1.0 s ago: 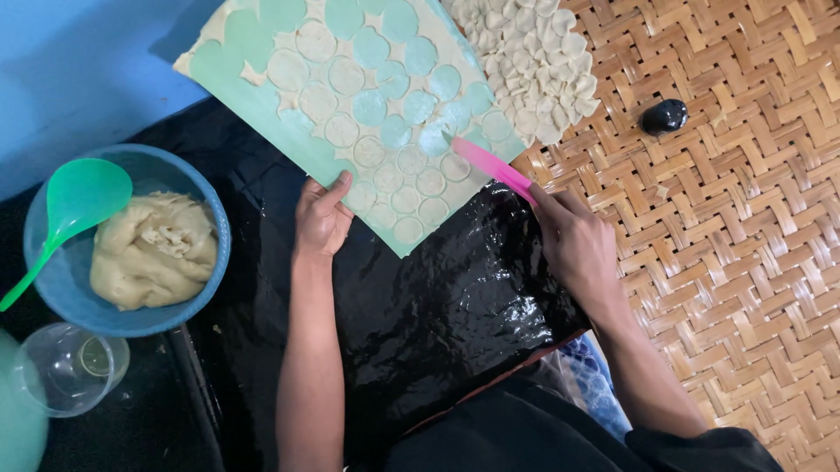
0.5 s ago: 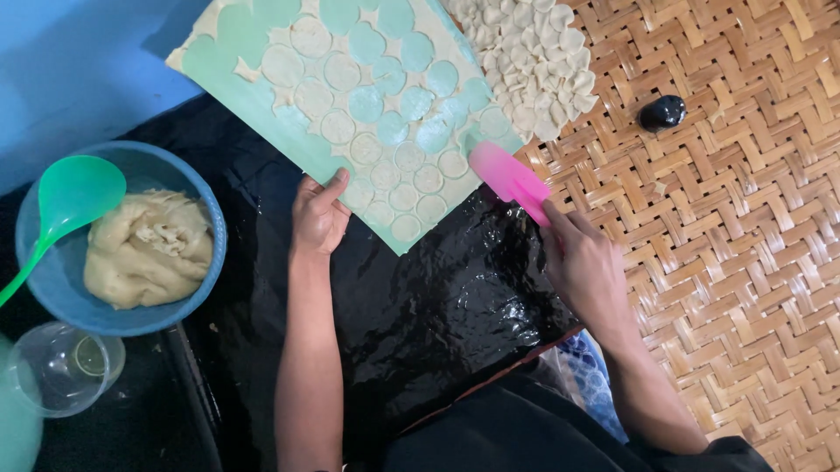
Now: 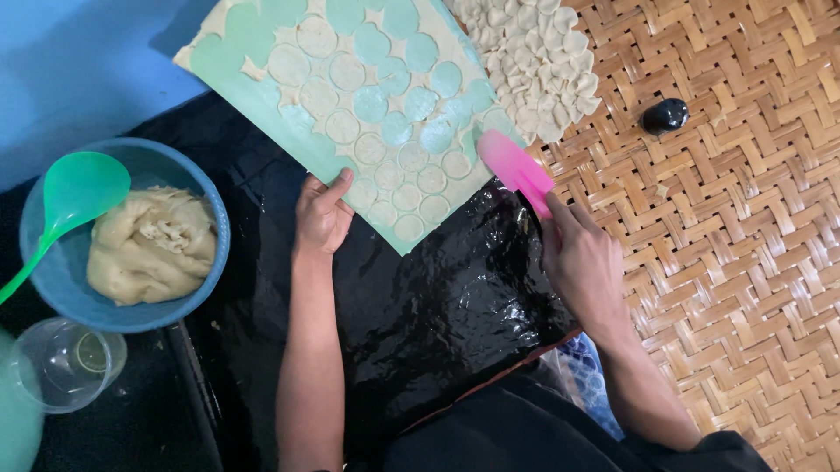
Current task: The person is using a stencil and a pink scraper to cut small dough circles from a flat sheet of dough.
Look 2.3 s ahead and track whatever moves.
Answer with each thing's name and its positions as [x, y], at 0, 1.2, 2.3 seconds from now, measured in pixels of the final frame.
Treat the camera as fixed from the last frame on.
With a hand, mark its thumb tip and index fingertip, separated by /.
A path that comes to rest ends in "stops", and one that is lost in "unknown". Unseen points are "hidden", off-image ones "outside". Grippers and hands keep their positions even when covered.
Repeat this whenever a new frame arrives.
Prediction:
pink plastic scraper: [517, 170] [498, 164] outside
right hand: [547, 220]/[547, 196] [546, 212]/[534, 199] [608, 42]/[614, 24]

